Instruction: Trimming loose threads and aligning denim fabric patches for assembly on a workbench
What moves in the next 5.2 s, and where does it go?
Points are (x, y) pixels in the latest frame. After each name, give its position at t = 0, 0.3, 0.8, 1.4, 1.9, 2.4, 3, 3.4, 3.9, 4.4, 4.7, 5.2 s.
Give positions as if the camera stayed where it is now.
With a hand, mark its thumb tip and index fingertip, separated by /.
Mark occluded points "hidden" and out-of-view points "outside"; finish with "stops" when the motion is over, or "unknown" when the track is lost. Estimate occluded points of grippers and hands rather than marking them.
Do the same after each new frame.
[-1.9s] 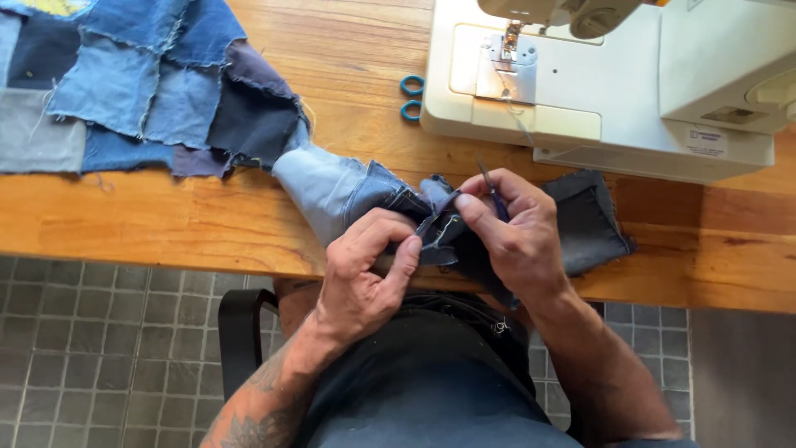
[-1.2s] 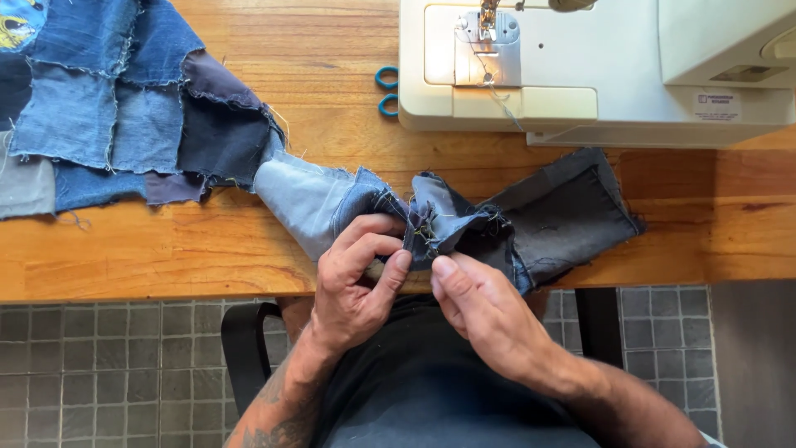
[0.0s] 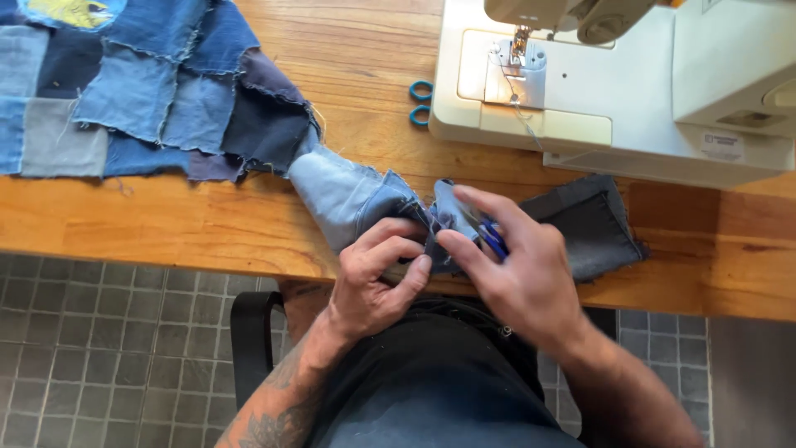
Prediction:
small denim patchwork strip: (448, 221) (413, 228) (415, 252) (445, 248) (441, 232) (440, 238) (437, 237) (425, 236) (449, 237) (485, 231) (484, 229) (465, 229)
blue-handled thread snips: (488, 234) (452, 220) (447, 222) (440, 239) (434, 253) (434, 257) (486, 271) (462, 249) (497, 224) (445, 246) (440, 244) (498, 256)
left hand: (427, 256)/(424, 259) (441, 260)/(418, 252) (411, 254)/(408, 268) (404, 262)/(405, 264) (401, 263)/(401, 266) (401, 265)/(401, 268) (408, 269)/(407, 269) (420, 260)/(407, 264) (417, 241)/(420, 253) (416, 247)/(415, 254) (417, 250)/(414, 255) (421, 259)/(415, 266)
right hand: (447, 238)/(458, 193) (423, 239)/(428, 236) (426, 239)/(435, 236) (505, 260)/(485, 280) (447, 257)/(443, 302) (446, 259)/(441, 304) (444, 271)/(456, 271) (433, 255)/(424, 257) (465, 217)/(465, 205) (457, 248)/(447, 289) (451, 247)/(448, 290) (450, 255)/(462, 218)

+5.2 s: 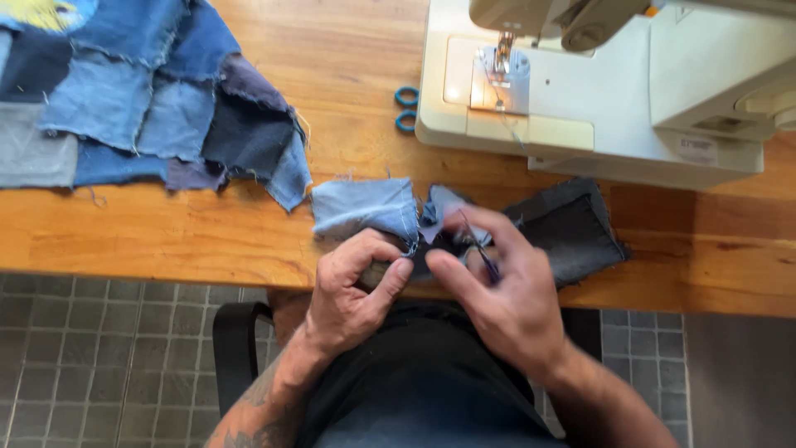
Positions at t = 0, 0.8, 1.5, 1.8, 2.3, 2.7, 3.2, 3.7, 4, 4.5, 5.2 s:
small denim patchwork strip: (450, 230) (441, 233) (473, 231) (470, 231) (464, 220) (443, 237) (476, 234) (475, 232) (460, 215) (448, 209) (433, 222)
blue-handled thread snips: (484, 256) (485, 229) (432, 254) (432, 255) (449, 259) (479, 224) (434, 258) (432, 257) (460, 250) (459, 238) (475, 216)
left hand: (408, 261)/(402, 268) (404, 243)/(409, 250) (408, 252)/(408, 253) (409, 253)/(407, 256) (421, 261)/(403, 271) (408, 252)/(413, 270) (405, 257)/(407, 266) (405, 260)/(407, 269) (408, 271)/(409, 273) (406, 256)/(386, 259) (404, 243)/(406, 239)
right hand: (437, 257)/(447, 220) (457, 219)/(446, 216) (439, 261)/(454, 307) (441, 267)/(455, 307) (427, 264)/(421, 264) (451, 225)/(447, 232) (450, 265)/(443, 309) (443, 265)/(445, 310) (426, 260)/(429, 249) (436, 241)/(438, 243) (442, 210)/(439, 207)

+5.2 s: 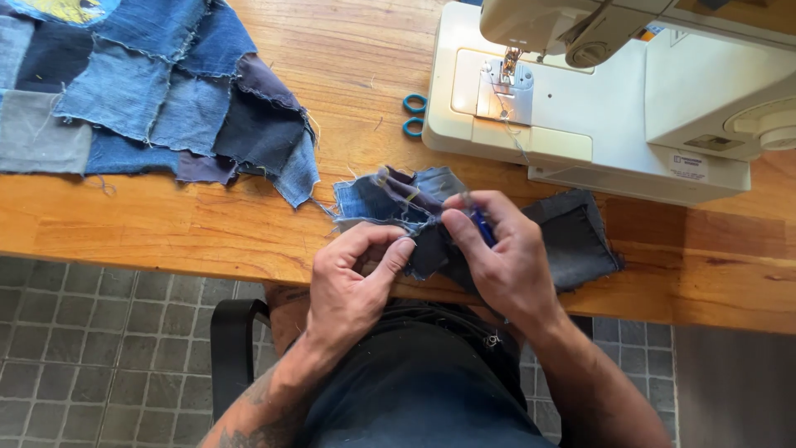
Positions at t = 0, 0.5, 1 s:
small denim patchwork strip: (438, 224) (461, 228) (462, 228)
right hand: (447, 213)/(444, 210) (439, 264)/(461, 297) (434, 267)/(448, 293)

